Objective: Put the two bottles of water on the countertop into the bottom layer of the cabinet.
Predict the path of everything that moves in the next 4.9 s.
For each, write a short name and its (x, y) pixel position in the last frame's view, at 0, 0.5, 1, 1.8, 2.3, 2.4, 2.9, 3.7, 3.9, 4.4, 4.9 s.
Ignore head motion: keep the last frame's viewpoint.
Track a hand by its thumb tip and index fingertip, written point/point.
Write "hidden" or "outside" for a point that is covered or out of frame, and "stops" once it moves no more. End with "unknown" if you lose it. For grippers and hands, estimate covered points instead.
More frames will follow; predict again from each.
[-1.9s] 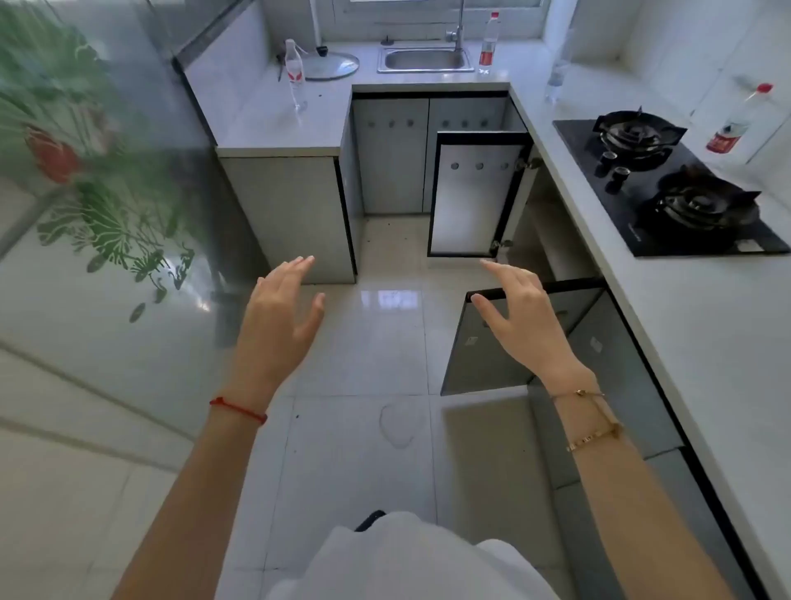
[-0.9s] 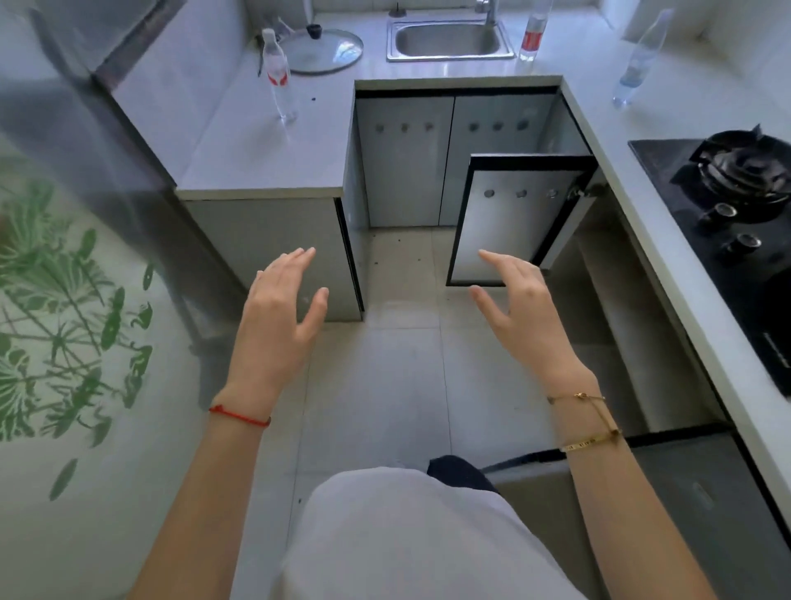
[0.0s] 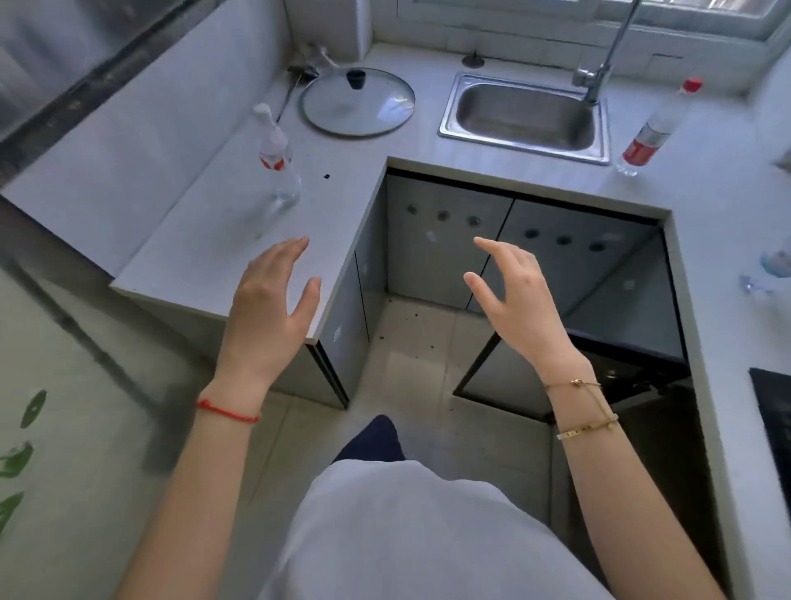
clear bottle with white cap and red-white label: (277, 157) (277, 157) (277, 157) (342, 111) (498, 72) (526, 67) (608, 53) (591, 47) (582, 58) (592, 122) (653, 295)
water bottle with red cap and red label: (655, 130) (655, 130) (655, 130) (655, 130) (655, 130) (655, 130) (656, 132) (617, 137) (593, 156) (586, 232) (641, 399)
left hand: (314, 279)/(304, 241) (306, 140)/(294, 117) (282, 101)/(265, 74) (343, 65)/(344, 52) (511, 40)/(516, 24) (538, 40)/(546, 23) (610, 45)/(624, 30) (587, 79)/(609, 70) (581, 101)/(605, 95) (588, 196)/(620, 196) (624, 344)/(656, 349)
right hand: (470, 275)/(478, 240) (413, 135)/(415, 112) (383, 92)/(383, 73) (437, 90)/(441, 73) (593, 81)/(608, 65) (627, 79)/(644, 61) (682, 92)/(698, 78) (640, 119)/(656, 114) (613, 153)/(633, 147) (600, 259)/(629, 262) (647, 434)/(675, 438)

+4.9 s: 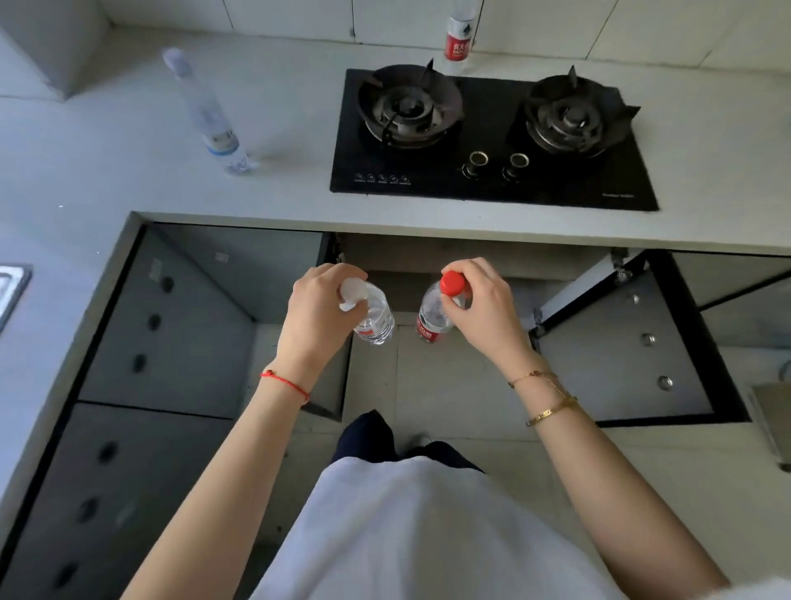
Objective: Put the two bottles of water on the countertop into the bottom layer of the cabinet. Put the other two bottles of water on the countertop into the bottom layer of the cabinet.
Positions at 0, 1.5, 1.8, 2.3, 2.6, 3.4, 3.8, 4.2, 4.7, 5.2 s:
clear bottle with white cap and red-white label: (370, 312) (378, 289) stops
water bottle with red cap and red label: (438, 309) (391, 290) (392, 290) (400, 285) stops
left hand: (359, 304)/(363, 277) (377, 286)/(377, 280) (380, 285)/(379, 279) (381, 290)/(378, 276) (390, 297)/(388, 277) (371, 285)/(358, 252) (356, 268)/(340, 233) (296, 186)/(276, 152) (190, 56)/(158, 20) (193, 68)/(176, 47)
right hand: (445, 295)/(446, 275) (396, 284)/(393, 280) (394, 283)/(395, 277) (406, 296)/(407, 286) (430, 293)/(432, 274) (486, 279)/(494, 242) (475, 251)/(482, 213) (421, 167)/(422, 129) (317, 47)/(315, 14) (289, 40)/(285, 9)

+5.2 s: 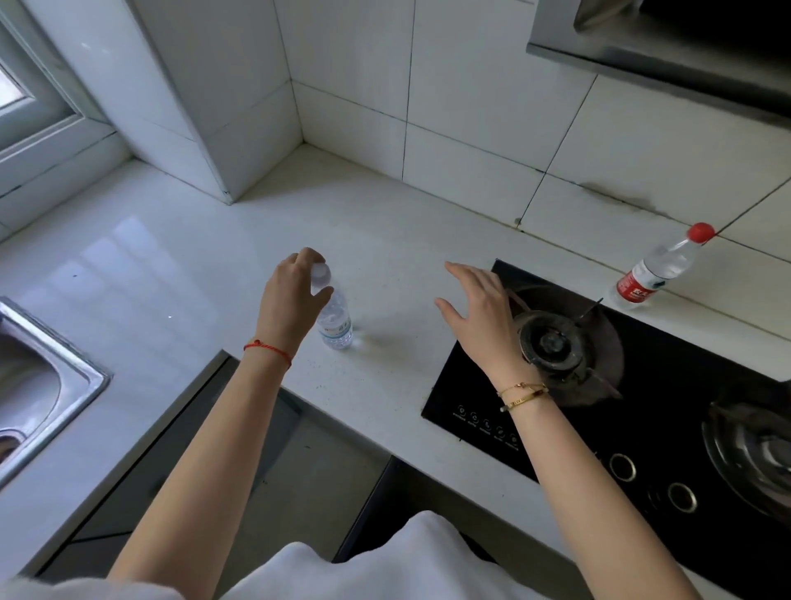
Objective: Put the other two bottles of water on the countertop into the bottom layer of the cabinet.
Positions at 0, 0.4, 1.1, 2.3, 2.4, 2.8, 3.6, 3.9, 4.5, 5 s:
clear bottle with pale cap and blue label: (331, 312) (380, 303) (552, 310) (598, 378) (593, 414) outside outside (487, 542) (471, 491) (474, 483)
water bottle with red cap and red label: (661, 266) (661, 266) (661, 272) (689, 364) (686, 410) outside outside (516, 556) (490, 500) (486, 495)
left hand: (327, 291)/(320, 269) (391, 289)/(391, 267) (602, 292)/(610, 269) (667, 388)/(684, 367) (664, 438)/(682, 419) outside outside (494, 567)/(501, 552) (477, 501)/(481, 493) (479, 489)/(481, 483)
right hand: (439, 300)/(450, 265) (498, 301)/(512, 267) (707, 264)/(719, 236) (774, 366)/outside (772, 427)/outside outside outside (532, 580)/(536, 565) (495, 509)/(502, 497) (492, 500)/(497, 489)

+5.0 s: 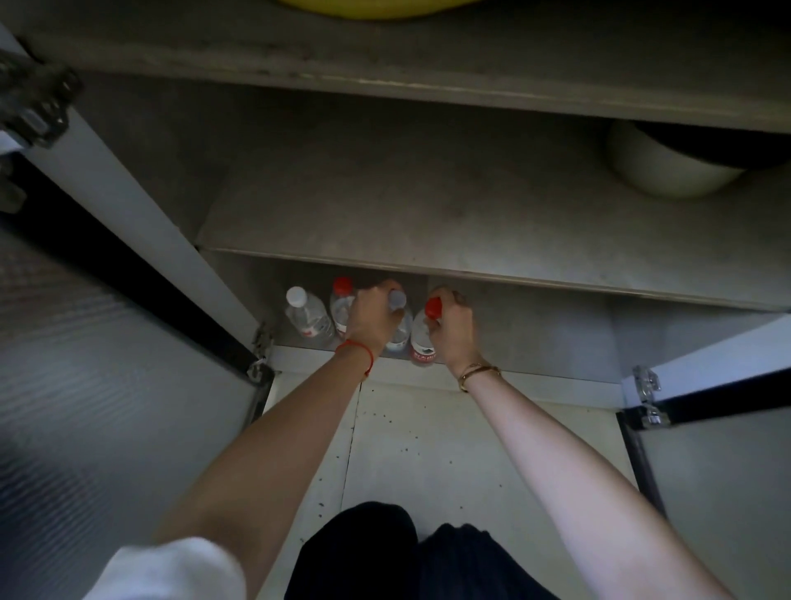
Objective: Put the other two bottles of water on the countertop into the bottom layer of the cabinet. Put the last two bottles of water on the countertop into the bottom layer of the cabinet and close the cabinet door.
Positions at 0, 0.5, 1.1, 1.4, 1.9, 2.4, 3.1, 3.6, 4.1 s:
left hand: (396, 306)/(398, 298) (398, 308)/(396, 293) (324, 336)/(333, 291) unknown
right hand: (428, 321)/(431, 300) (433, 312)/(437, 286) (499, 309)/(508, 271) unknown

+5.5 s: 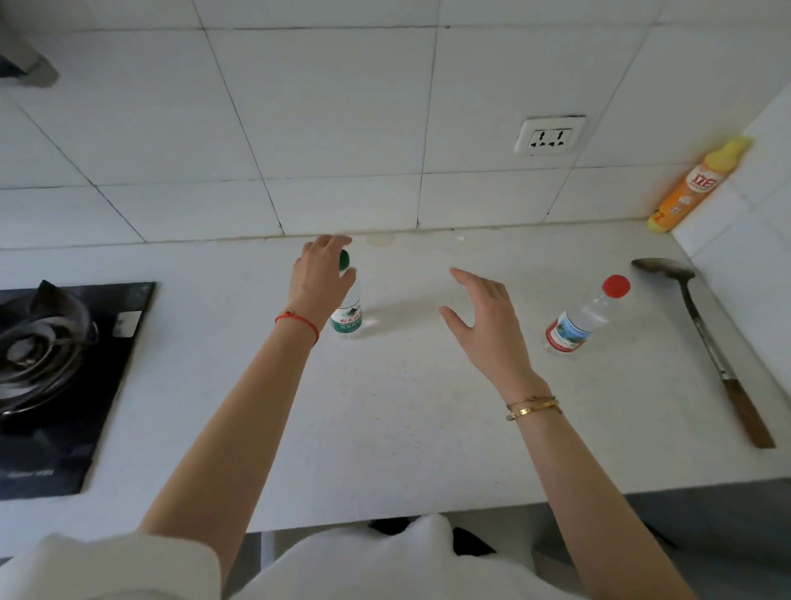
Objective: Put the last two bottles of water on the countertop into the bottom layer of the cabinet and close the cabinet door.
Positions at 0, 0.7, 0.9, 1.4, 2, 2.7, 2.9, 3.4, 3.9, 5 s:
water bottle with green cap and green label: (347, 303) (412, 325) (466, 329) (514, 348) (431, 543) outside hidden hidden hidden outside
water bottle with red cap and blue-red label: (583, 318) (583, 318) (578, 323) (568, 318) (478, 433) outside outside outside outside outside
left hand: (348, 270)/(346, 243) (413, 301)/(429, 279) (469, 309)/(486, 285) (524, 335)/(534, 308) (436, 568)/(433, 523) unknown
right hand: (446, 307)/(455, 270) (543, 313)/(561, 279) (604, 310)/(623, 277) (607, 311)/(618, 292) (518, 459)/(521, 428) outside outside unknown

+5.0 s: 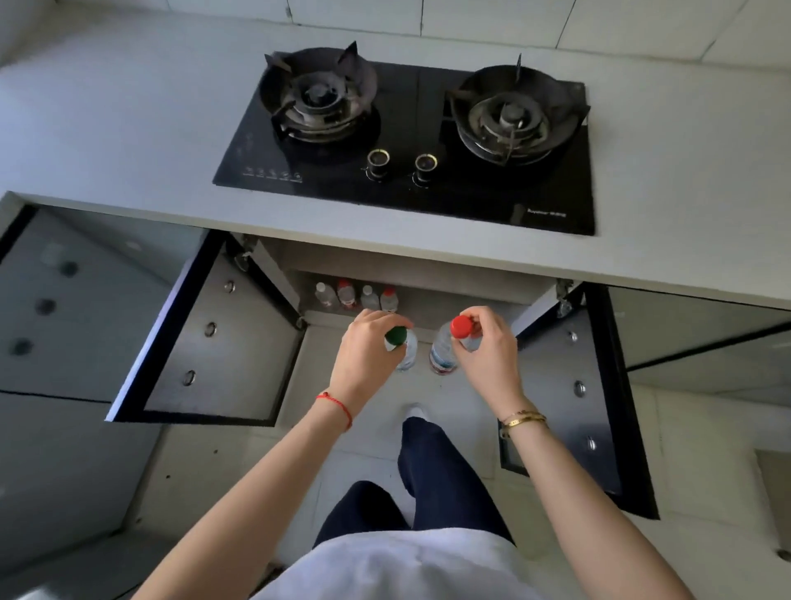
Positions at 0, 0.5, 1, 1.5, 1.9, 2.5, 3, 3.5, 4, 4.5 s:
water bottle with green cap and green label: (403, 348) (419, 311) (417, 311) (417, 312) (410, 321) stops
water bottle with red cap and blue-red label: (449, 346) (444, 311) (433, 314) (430, 312) (422, 329) stops
grey cabinet door with black frame: (216, 340) (216, 340) (216, 340) (216, 340) (216, 340) (216, 340) (216, 340) (230, 343) (248, 347) (290, 330)
left hand: (393, 343)/(406, 325) (411, 309)/(420, 301) (414, 309)/(420, 299) (416, 305)/(422, 294) (403, 318)/(404, 300) (305, 372)/(296, 357) (200, 432)/(173, 429) (195, 421)/(154, 417) (212, 429)/(189, 422) (281, 418)/(267, 400)
right hand: (454, 339)/(462, 323) (445, 311)/(450, 303) (436, 312)/(439, 304) (432, 307)/(437, 299) (422, 314)/(430, 301) (321, 349)/(321, 328) (192, 411)/(176, 391) (143, 425)/(112, 411) (174, 432)/(150, 416) (260, 411)/(257, 387)

